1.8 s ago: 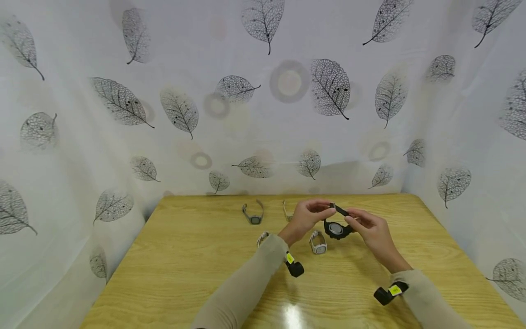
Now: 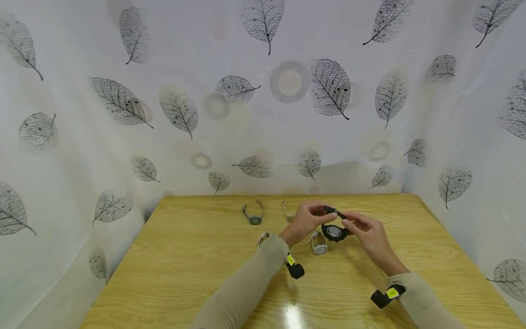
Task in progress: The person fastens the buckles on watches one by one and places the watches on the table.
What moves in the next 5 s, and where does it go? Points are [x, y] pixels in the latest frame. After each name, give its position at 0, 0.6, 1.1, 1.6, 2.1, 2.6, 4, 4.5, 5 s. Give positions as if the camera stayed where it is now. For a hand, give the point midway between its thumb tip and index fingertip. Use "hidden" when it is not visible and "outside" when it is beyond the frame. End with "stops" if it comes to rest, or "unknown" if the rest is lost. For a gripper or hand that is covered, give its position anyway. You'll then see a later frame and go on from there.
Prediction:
right hand: [343, 219] [342, 220] [343, 220] [347, 209] [333, 205] [329, 206] [341, 202] [347, 201] [349, 202]

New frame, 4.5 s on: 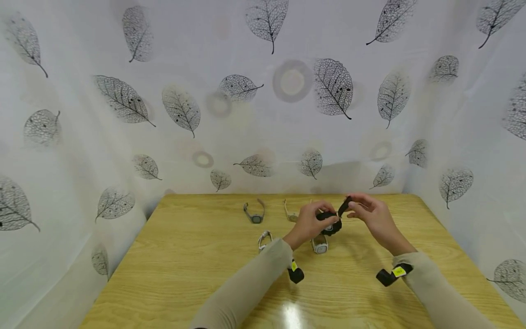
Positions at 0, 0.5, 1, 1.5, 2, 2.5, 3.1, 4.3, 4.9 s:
left hand: [338, 217] [340, 217] [339, 217] [337, 216] [335, 216] [329, 216] [325, 214] [323, 218] [323, 219]
right hand: [349, 200] [351, 201] [347, 202] [344, 203] [338, 205] [344, 201] [344, 201] [332, 215] [330, 221]

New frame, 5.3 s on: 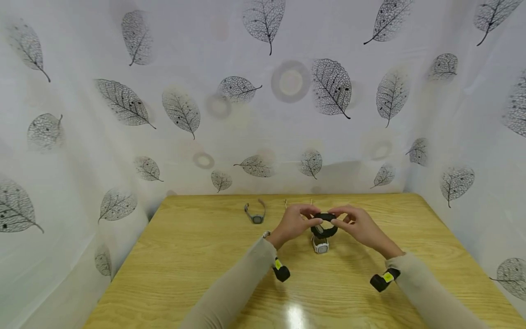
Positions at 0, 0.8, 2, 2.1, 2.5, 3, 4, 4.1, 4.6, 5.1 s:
black sports watch: [325, 226] [325, 228] [331, 219] [331, 220] [335, 213] stops
left hand: [323, 218] [328, 219] [326, 206] [326, 206] [329, 206] [327, 206] [330, 210] stops
right hand: [330, 218] [331, 218] [340, 217] [340, 217] [344, 210] [342, 205] [344, 207] stops

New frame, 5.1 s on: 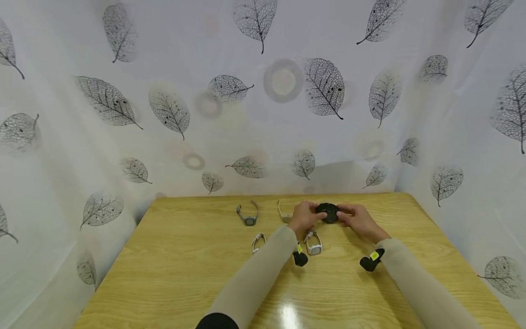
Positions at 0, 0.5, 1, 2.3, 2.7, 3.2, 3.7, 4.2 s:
left hand: [324, 210] [324, 210] [320, 206] [292, 194] [284, 196] [278, 197] [276, 199] [278, 202]
right hand: [337, 210] [338, 210] [341, 207] [334, 195] [322, 196] [310, 199] [300, 202] [298, 204]

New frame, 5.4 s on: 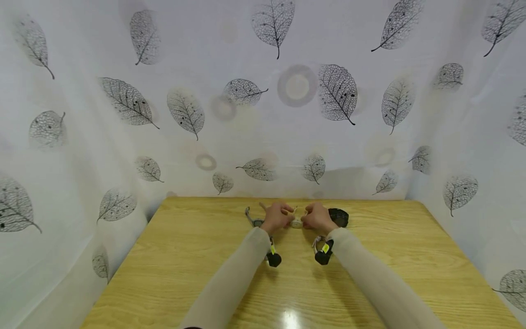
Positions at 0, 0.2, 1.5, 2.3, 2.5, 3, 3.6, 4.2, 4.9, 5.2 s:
right hand: [304, 214] [303, 214] [306, 205] [304, 206] [305, 207] [308, 206] [312, 205] [311, 208] [310, 211] [306, 213]

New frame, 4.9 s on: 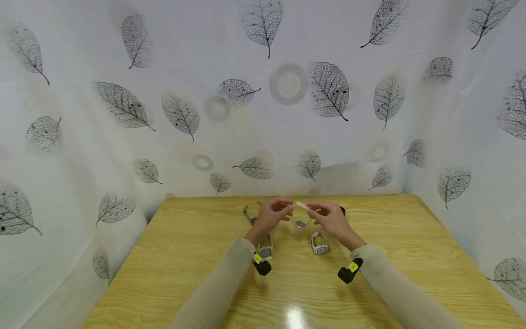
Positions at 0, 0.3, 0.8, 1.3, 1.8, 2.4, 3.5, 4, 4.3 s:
right hand: [306, 208] [302, 210] [298, 212] [297, 211] [297, 212] [300, 216] stops

